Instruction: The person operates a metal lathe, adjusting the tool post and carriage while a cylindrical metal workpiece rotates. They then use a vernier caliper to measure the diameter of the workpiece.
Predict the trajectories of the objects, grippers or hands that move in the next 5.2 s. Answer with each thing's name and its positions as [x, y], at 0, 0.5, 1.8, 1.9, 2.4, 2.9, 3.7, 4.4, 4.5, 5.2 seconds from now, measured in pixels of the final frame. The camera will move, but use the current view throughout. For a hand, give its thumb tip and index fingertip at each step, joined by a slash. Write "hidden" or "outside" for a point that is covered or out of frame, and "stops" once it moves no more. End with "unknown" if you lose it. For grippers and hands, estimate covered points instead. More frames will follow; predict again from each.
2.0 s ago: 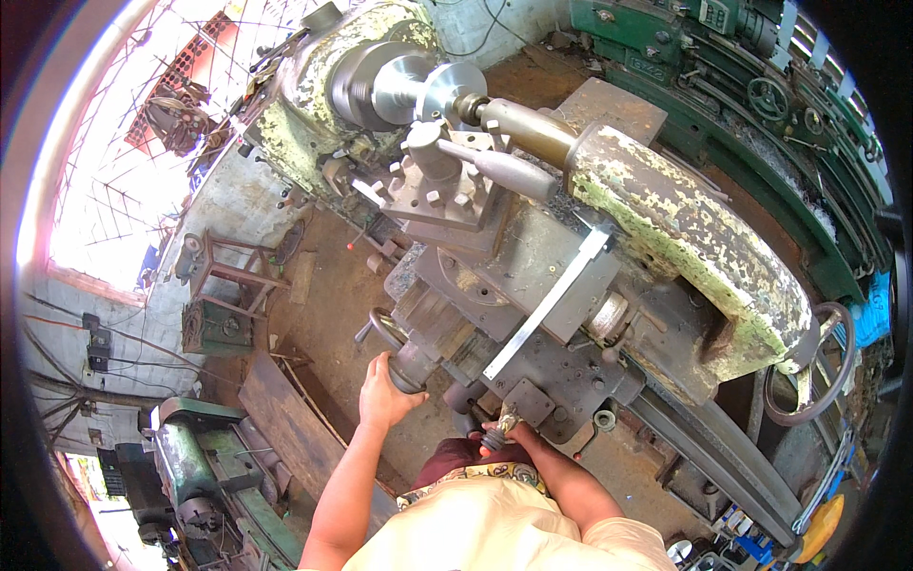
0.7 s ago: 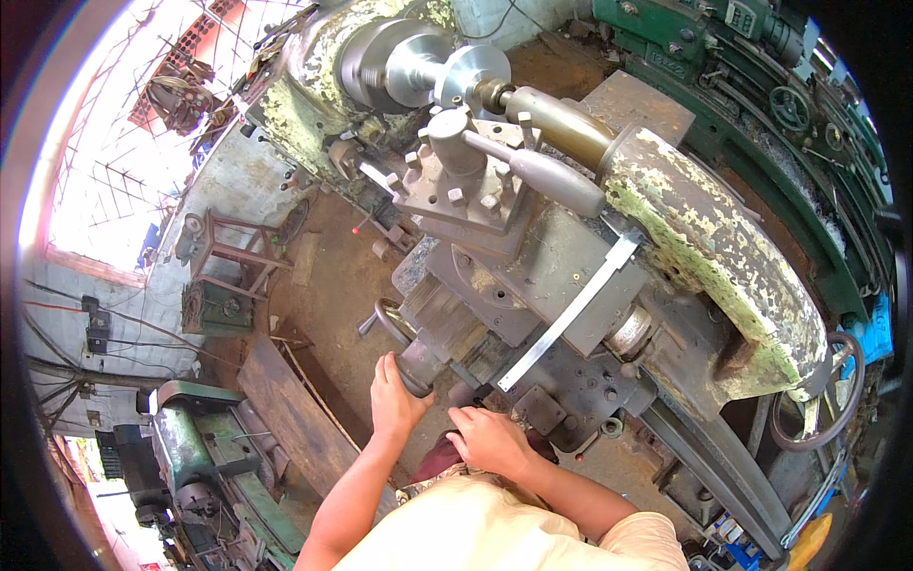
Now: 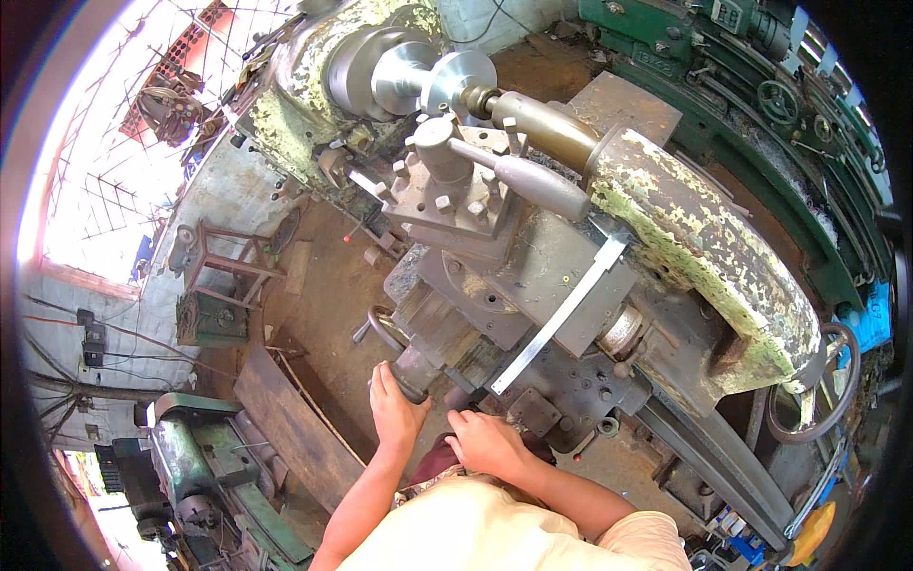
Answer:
carriage handwheel: [387, 328] [387, 328] [387, 328] [387, 328] [387, 328] [395, 331] [419, 343] [416, 342] [416, 342] [428, 347]
cross-slide dial with crank: [411, 378] [411, 376] [411, 376] [413, 374] [422, 372] [424, 394] stops
left hand: [426, 399]/[383, 363] [423, 406]/[388, 356] [424, 402]/[385, 355] [423, 401]/[384, 356] [432, 403]/[392, 356] [380, 321]/[372, 308] [404, 313]/[403, 322] [403, 310]/[401, 323] [404, 310]/[402, 323] [409, 316]/[401, 315]
right hand: [451, 440]/[461, 426] [452, 438]/[462, 424] [454, 437]/[463, 420] [451, 437]/[463, 419] [457, 434]/[467, 414] [405, 409]/[434, 398] [408, 393]/[440, 394] stops

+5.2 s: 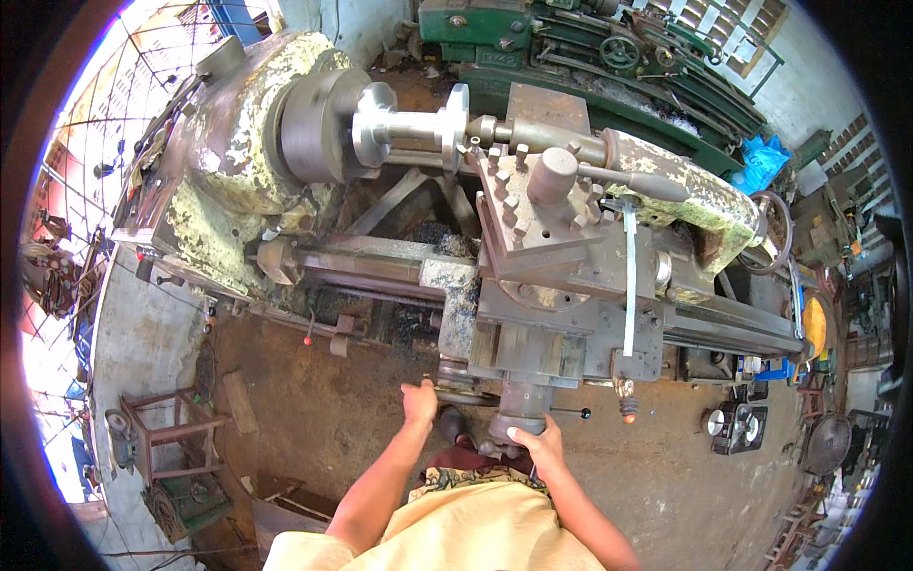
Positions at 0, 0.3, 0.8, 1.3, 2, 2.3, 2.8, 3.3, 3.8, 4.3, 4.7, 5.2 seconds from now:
left hand: [425, 379]/[410, 384] [425, 376]/[418, 388] [420, 373]/[422, 379] [419, 375]/[422, 376] [418, 379]/[421, 381] [417, 378]/[421, 380] [418, 378]/[421, 379] [418, 376]/[422, 379] [418, 375]/[423, 380] [434, 381]/[427, 390] stops
right hand: [510, 431]/[522, 413] [510, 430]/[524, 412] [511, 431]/[525, 412] [504, 430]/[536, 406] [505, 431]/[533, 409] [507, 430]/[530, 411] [512, 431]/[523, 410] [516, 432]/[523, 409] [517, 431]/[521, 409] [525, 427]/[522, 409] [579, 409]/[568, 411] [579, 397]/[573, 400]

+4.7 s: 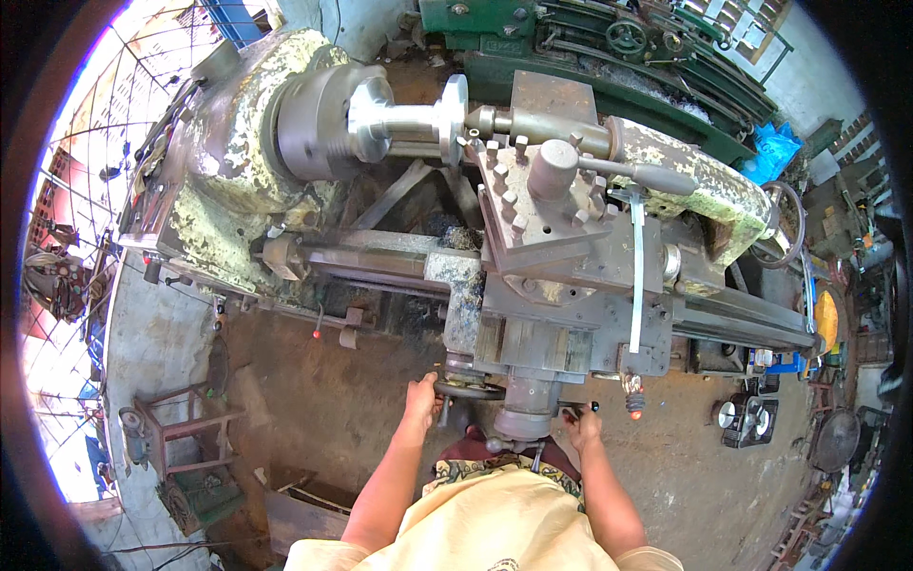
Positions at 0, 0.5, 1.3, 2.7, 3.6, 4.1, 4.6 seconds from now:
red-tipped control lever: [635, 401] [635, 401] [635, 401] [635, 401] [635, 401] [628, 398] [633, 378]
left hand: [432, 372]/[438, 386] [429, 372]/[432, 385] [431, 369]/[430, 382] [427, 368]/[429, 379] [424, 366]/[434, 381] [428, 367]/[432, 379] [460, 379]/[411, 375]

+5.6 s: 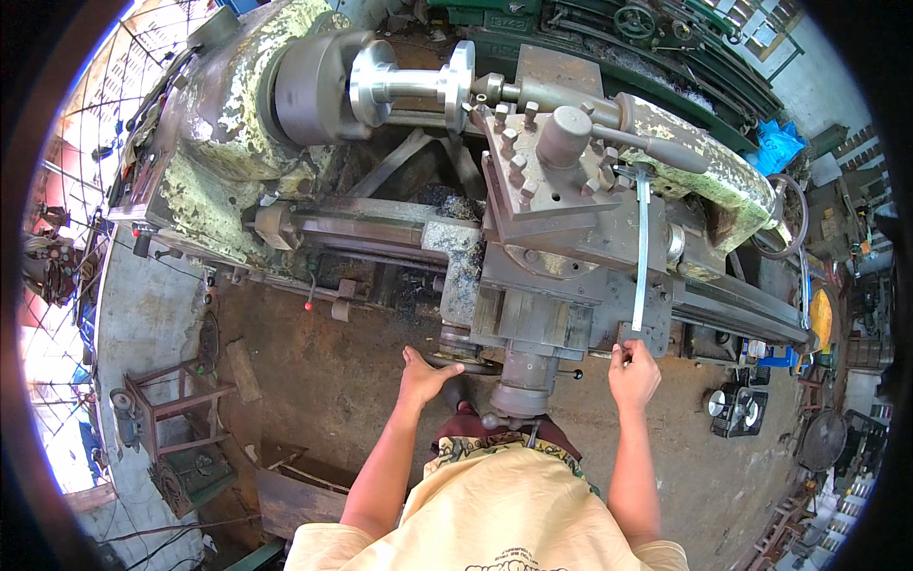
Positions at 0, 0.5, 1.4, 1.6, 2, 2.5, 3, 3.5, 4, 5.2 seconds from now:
red-tipped control lever: [628, 357] [626, 357] [625, 357] [625, 357] [624, 357] [631, 380] stops
left hand: [462, 367]/[402, 348] [459, 367]/[401, 348] [454, 365]/[400, 347] [453, 365]/[400, 348] [453, 364]/[400, 348] [451, 363]/[400, 347] [447, 363]/[401, 348] [442, 364]/[402, 353] [439, 352]/[435, 357] [435, 349]/[428, 360]
right hand: [618, 348]/[626, 349] [618, 347]/[626, 348] [616, 349]/[625, 349] [616, 349]/[625, 349] [615, 350]/[624, 348] [587, 378]/[591, 379] [577, 383]/[571, 382] [578, 370]/[570, 372] [587, 366]/[576, 368] [648, 363]/[648, 367]

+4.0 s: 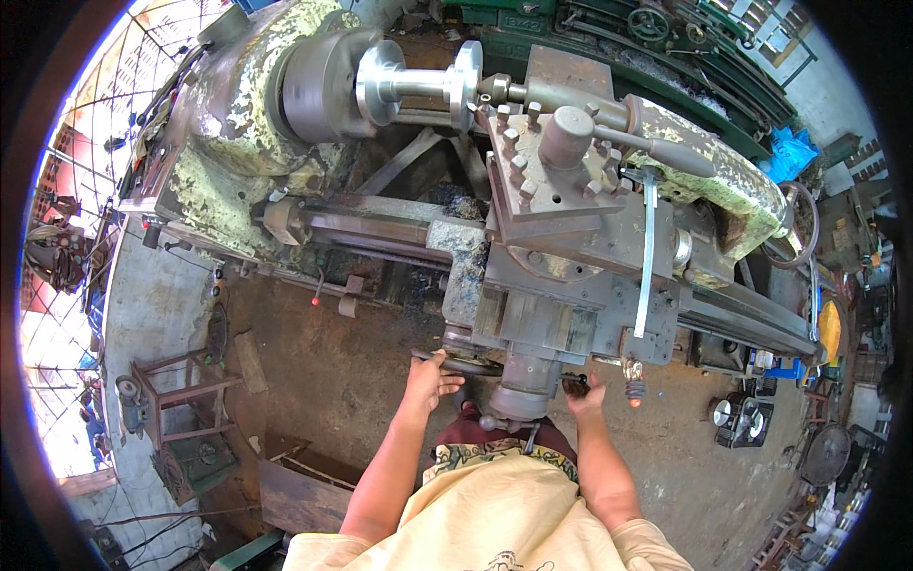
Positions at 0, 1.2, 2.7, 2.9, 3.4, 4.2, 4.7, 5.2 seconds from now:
right hand: [592, 371]/[581, 372] [651, 370]/[651, 374] [640, 362]/[644, 367] stops

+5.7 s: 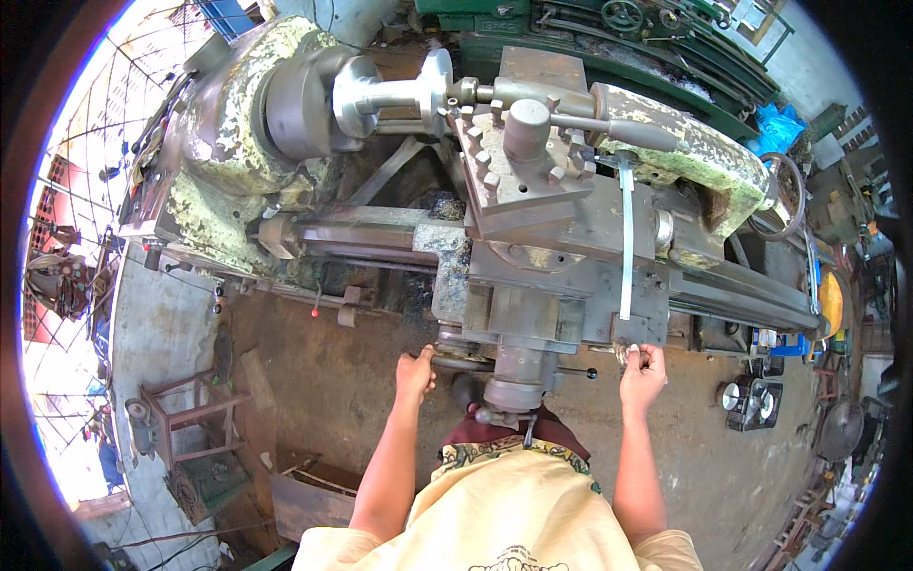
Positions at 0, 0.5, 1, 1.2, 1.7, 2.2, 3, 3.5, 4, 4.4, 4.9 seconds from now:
steel vernier caliper: [628, 234] [628, 234] [628, 234] [628, 234] [628, 234] [628, 234] [634, 216] [719, 235] [644, 3] outside [418, 10]
left hand: [426, 346]/[423, 361] [446, 361]/[449, 377] [495, 381]/[492, 366] [464, 376]/[461, 373] [373, 460]/[376, 467] [373, 425]/[367, 423] [377, 330]/[378, 318] [337, 304]/[340, 296] outside outside [426, 9]/outside
right hand: [634, 347]/[638, 351] [637, 347]/[640, 350] [643, 350]/[647, 353] [655, 353]/[654, 356] [620, 358]/[627, 361] [652, 351]/[644, 352] [631, 268]/[662, 258] [704, 325]/[716, 318] [647, 18]/[673, 24] outside [465, 10]/[478, 6]

